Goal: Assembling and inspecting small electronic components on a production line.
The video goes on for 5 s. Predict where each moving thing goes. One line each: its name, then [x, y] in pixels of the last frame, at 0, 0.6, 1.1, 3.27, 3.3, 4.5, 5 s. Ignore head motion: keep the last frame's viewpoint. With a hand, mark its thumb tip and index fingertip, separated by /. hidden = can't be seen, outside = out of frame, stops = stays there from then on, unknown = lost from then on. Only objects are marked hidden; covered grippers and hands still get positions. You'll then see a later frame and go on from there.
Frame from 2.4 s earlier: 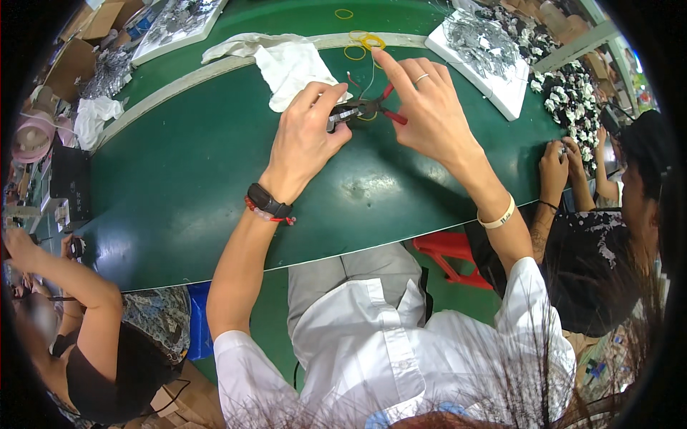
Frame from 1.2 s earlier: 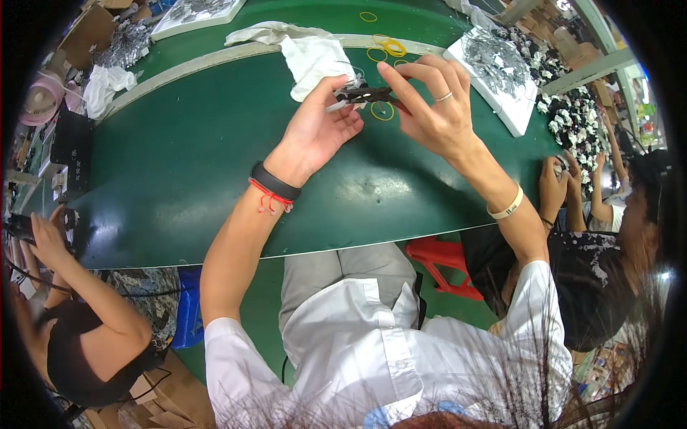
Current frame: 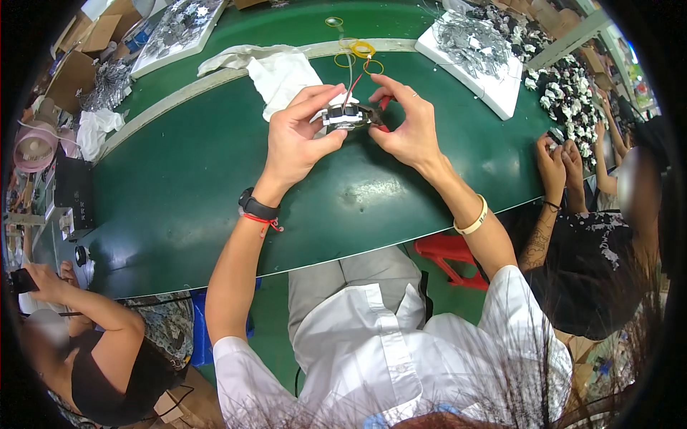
red-handled pliers: [376, 117] [374, 122] [358, 160] stops
small black-and-white wired motor: [343, 115] [325, 106] [338, 109] [354, 106] [356, 106] [254, 95] [151, 162]
left hand: [342, 134]/[344, 87] [330, 123]/[325, 78] [339, 126]/[333, 82] [345, 131]/[332, 102] [347, 132]/[335, 104] [221, 99]/[236, 88] [137, 153]/[145, 158]
right hand: [375, 124]/[373, 78] [372, 131]/[359, 90] [355, 134]/[354, 89] [365, 109]/[363, 82] [366, 108]/[359, 85] [368, 102]/[352, 95] [361, 106]/[344, 104]

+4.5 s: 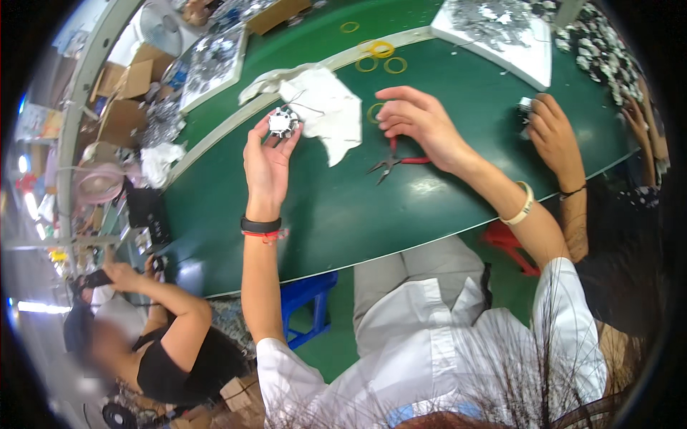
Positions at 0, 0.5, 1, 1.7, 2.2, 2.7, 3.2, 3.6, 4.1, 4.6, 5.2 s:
red-handled pliers: [394, 161] [394, 161] [394, 161] [394, 161] [394, 161] [394, 161] [394, 161] [392, 150] [392, 90] [383, 124] [378, 129]
small black-and-white wired motor: [283, 121] [216, 183] [220, 195] [220, 195] hidden hidden hidden hidden hidden hidden hidden
small black-and-white wired motor: [526, 109] [526, 109] [526, 109] [526, 109] [487, 106] [353, 133] [324, 128] [313, 126] [324, 124] [327, 125] [330, 128]
white cloth rag: [324, 105] [324, 105] [324, 105] [323, 93] [333, 92] stops
left hand: [262, 126]/[275, 112] [202, 176]/[211, 179] [272, 156]/[257, 136] [316, 107]/[311, 95] [351, 132]/[346, 109] [372, 144]/[363, 107] [340, 144]/[316, 107] [318, 139]/[314, 105] [330, 135]/[325, 104] [332, 142]/[323, 103] [344, 144]/[325, 107]
right hand: [389, 105]/[377, 99] [385, 110]/[371, 110] [382, 106]/[366, 103] [408, 109]/[394, 74] [475, 120]/[480, 52] [379, 135]/[327, 114] [401, 170]/[374, 119] [419, 159]/[384, 115] [409, 104]/[376, 103] [417, 153]/[377, 116] [404, 157]/[371, 122]

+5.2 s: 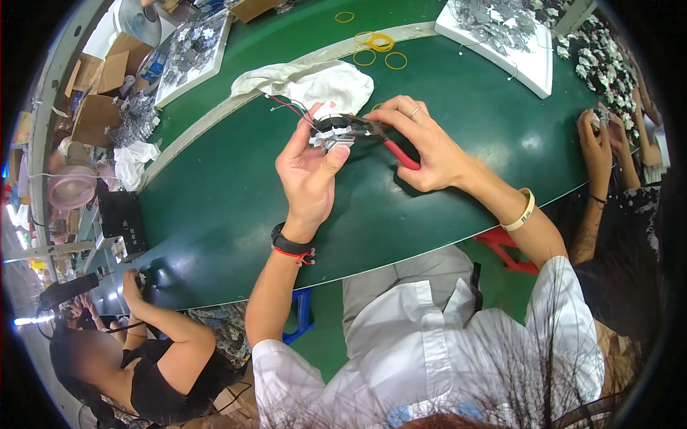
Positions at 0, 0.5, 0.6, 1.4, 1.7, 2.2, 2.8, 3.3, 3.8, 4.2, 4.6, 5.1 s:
red-handled pliers: [380, 131] [394, 113] [389, 119] [361, 134] [362, 135] [374, 123] [365, 137] [362, 134] [368, 141] [389, 109] [394, 123] [394, 127]
small black-and-white wired motor: [333, 130] [319, 125] [321, 131] [331, 147] [334, 149] [321, 133] [324, 140] [326, 140] [338, 144] [332, 129] [341, 136] [346, 138]
left hand: [344, 147]/[320, 103] [332, 130]/[294, 94] [334, 132]/[297, 95] [343, 151]/[332, 116] [344, 152]/[335, 117] [339, 140]/[320, 109] [322, 123]/[330, 125] [323, 122]/[338, 125] [334, 125]/[343, 129] [342, 136]/[332, 96] [358, 146]/[338, 98] [363, 150]/[344, 103]
right hand: [405, 160]/[372, 122] [414, 139]/[388, 99] [421, 137]/[387, 98] [406, 129]/[354, 98] [403, 125]/[348, 92] [408, 126]/[374, 95] [404, 110]/[360, 111] [405, 104]/[362, 104] [415, 115]/[372, 117] [415, 130]/[393, 90] [421, 140]/[392, 107] [422, 139]/[403, 100]

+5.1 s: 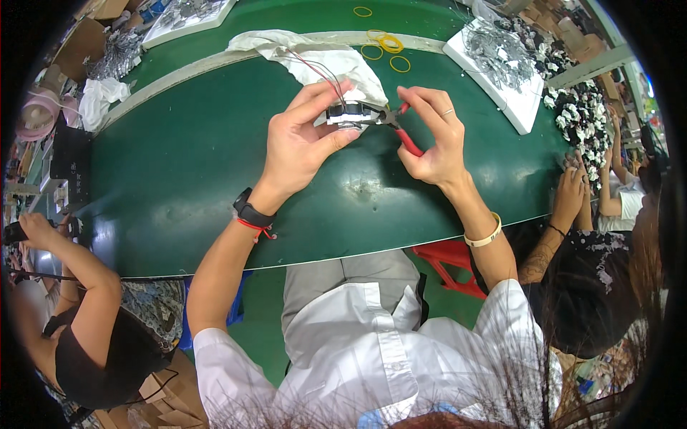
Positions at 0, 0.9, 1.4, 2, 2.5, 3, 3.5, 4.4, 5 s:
red-handled pliers: [391, 119] [361, 172] stops
small black-and-white wired motor: [347, 114] [347, 107] [372, 117] [368, 116] [367, 119] [369, 122] [370, 121] [150, 128] [155, 128]
white cloth rag: [330, 64] [330, 64] [330, 64] [330, 64] [330, 64] [330, 64] [330, 64] [335, 80] [327, 81]
left hand: [353, 134]/[349, 82] [330, 115]/[342, 83] [353, 131]/[357, 97] [355, 135]/[354, 100] [358, 137]/[358, 101] [358, 137]/[359, 100] [359, 140]/[361, 99] [161, 125]/[154, 123] [221, 138]/[215, 116]
right hand: [408, 139]/[403, 98] [376, 144]/[377, 113] [377, 136]/[382, 101] [372, 134]/[381, 102] [375, 137]/[374, 119] [375, 139]/[386, 102] [373, 136]/[385, 110] [378, 121]/[378, 80] [363, 90]/[362, 58]

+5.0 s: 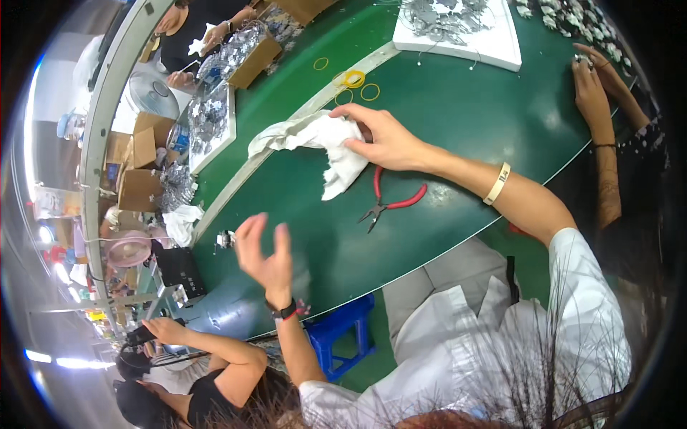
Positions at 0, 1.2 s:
left hand: [277, 227]/[263, 217] [338, 177]/[336, 161]
right hand: [350, 143]/[334, 119] [351, 185]/[324, 143]

